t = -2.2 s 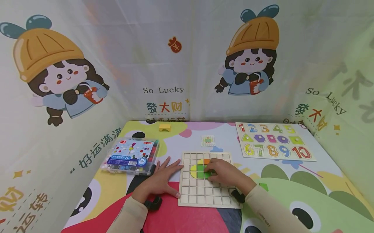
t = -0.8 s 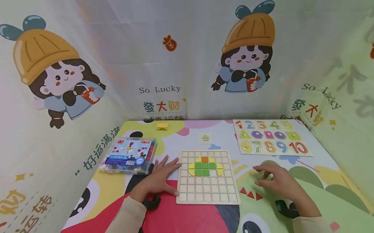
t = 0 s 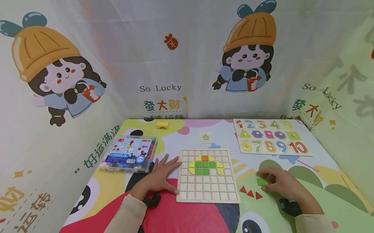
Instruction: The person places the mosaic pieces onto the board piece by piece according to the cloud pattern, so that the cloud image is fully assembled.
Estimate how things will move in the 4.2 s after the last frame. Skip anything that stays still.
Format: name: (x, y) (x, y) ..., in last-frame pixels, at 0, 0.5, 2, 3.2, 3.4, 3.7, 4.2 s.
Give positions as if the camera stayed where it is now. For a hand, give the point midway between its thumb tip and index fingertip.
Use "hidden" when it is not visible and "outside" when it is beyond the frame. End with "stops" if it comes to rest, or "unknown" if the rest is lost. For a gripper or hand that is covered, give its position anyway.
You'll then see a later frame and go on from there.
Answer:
green square tile: (262, 181) (261, 182) (215, 169) (213, 171) stops
right hand: (260, 184) (259, 184) (214, 172) (211, 175) (211, 174) (219, 173) (238, 187)

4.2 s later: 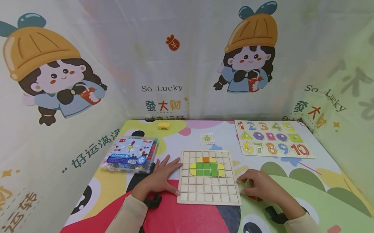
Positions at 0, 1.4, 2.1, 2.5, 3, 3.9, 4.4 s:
red triangle tile: (244, 192) (253, 188) (236, 174) (213, 173) (201, 181) stops
right hand: (239, 189) (252, 192) (236, 177) (212, 176) (198, 185) (198, 186) (224, 178)

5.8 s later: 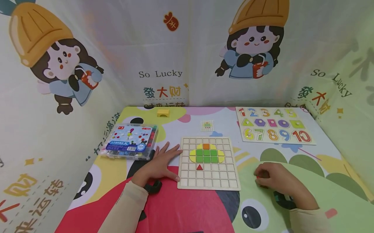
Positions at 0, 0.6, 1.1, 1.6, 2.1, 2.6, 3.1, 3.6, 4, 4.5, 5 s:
red triangle tile: (259, 179) (257, 174) (265, 173) (265, 175) (259, 172) (242, 166) (210, 164) (208, 167) stops
right hand: (256, 181) (257, 179) (261, 178) (263, 178) (258, 177) (242, 170) (209, 170) (207, 171) (207, 172) (233, 168) (261, 177)

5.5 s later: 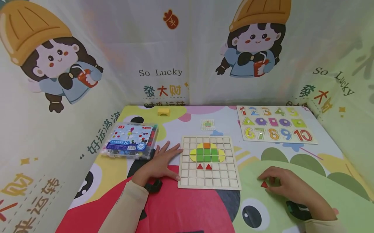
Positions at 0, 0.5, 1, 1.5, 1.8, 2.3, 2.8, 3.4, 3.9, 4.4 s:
red triangle tile: (264, 184) (264, 184) (264, 185) (263, 185) (262, 184) (253, 172) (226, 163) (216, 166) stops
right hand: (264, 187) (261, 187) (264, 187) (264, 188) (262, 187) (251, 177) (225, 168) (215, 171) (214, 172) (218, 170)

